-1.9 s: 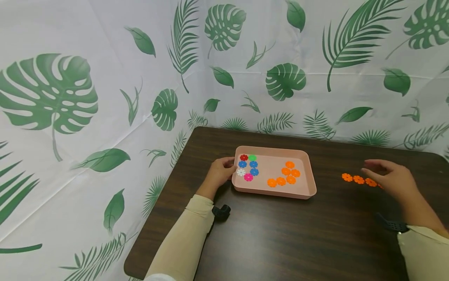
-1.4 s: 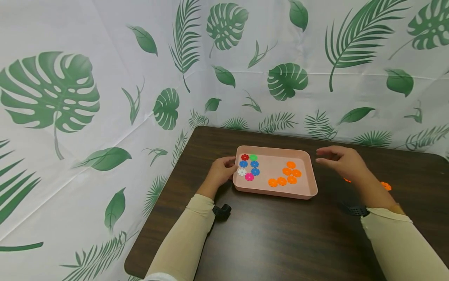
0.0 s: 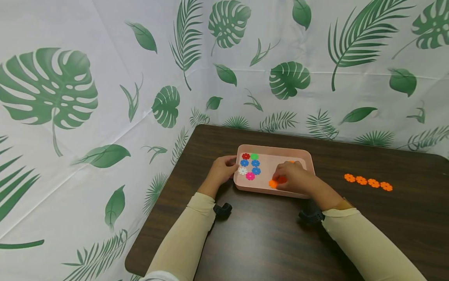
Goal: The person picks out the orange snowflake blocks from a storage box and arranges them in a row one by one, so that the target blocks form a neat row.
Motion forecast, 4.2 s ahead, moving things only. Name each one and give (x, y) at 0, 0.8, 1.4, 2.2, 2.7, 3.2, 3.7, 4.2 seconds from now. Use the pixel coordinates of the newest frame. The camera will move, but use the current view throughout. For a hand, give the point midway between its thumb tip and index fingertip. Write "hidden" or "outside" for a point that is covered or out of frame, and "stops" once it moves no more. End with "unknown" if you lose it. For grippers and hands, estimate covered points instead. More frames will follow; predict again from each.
orange snowflake block: (273, 183) (272, 184) (272, 181) (279, 175) (316, 168) (356, 176) (385, 189) (406, 191)
right hand: (276, 185) (275, 186) (274, 183) (282, 176) (317, 169) (359, 177) (390, 190) (413, 193)

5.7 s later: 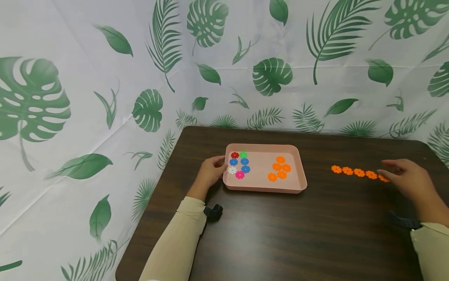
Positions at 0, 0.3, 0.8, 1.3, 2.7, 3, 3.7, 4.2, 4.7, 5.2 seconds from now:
orange snowflake block: (272, 177) (272, 177) (272, 177) (272, 177) (271, 178) (271, 178) (272, 177) (274, 175) (290, 166) (319, 164)
right hand: (384, 168) (359, 154) (305, 153) (278, 165) (273, 179) (274, 178) (274, 178) (275, 176) (292, 167) (321, 165)

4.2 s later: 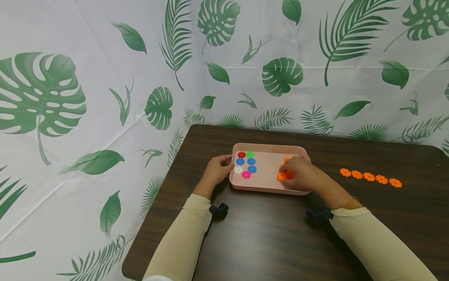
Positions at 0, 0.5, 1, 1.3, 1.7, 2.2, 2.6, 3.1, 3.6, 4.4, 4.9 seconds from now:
orange snowflake block: (282, 176) (298, 168) (329, 167) (348, 172) (352, 181) (349, 181) stops
right hand: (283, 177) (301, 169) (330, 168) (352, 173) (355, 181) (351, 181) (351, 181) (351, 182) (348, 174) (301, 158) (288, 166)

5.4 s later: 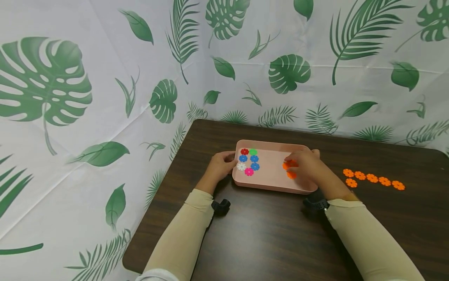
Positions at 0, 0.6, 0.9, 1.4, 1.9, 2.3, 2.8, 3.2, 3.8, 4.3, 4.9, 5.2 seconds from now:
orange snowflake block: (286, 165) (286, 167) (286, 166) (283, 167) (282, 166) (281, 166) (283, 166) (293, 162) (331, 168) (360, 179) (366, 184) (366, 185)
right hand: (288, 165) (290, 165) (289, 165) (285, 167) (284, 168) (284, 167) (285, 168) (294, 164) (332, 169) (361, 179) (369, 184) (369, 185)

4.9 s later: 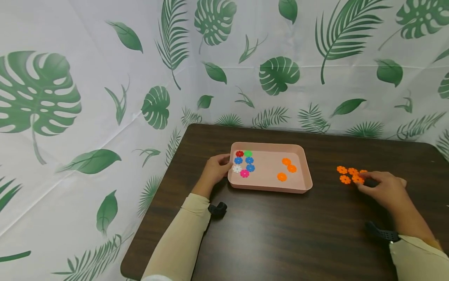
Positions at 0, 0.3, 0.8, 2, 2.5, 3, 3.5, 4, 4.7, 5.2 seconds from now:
orange snowflake block: (282, 177) (282, 177) (282, 177) (282, 177) (282, 177) (282, 177) (282, 177) (280, 175) (280, 177) (290, 167)
right hand: (361, 180) (361, 180) (361, 182) (346, 166) (308, 160) (288, 165) (283, 174) (283, 176) (283, 179) (292, 169)

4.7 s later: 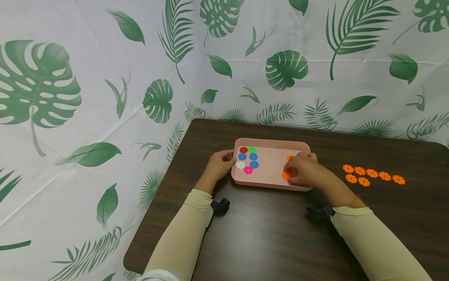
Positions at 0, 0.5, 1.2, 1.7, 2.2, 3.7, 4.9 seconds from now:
orange snowflake block: (286, 175) (296, 166) (337, 164) (372, 176) (380, 182) hidden (379, 185)
right hand: (288, 177) (297, 167) (339, 165) (375, 176) (384, 183) (376, 174) (299, 164)

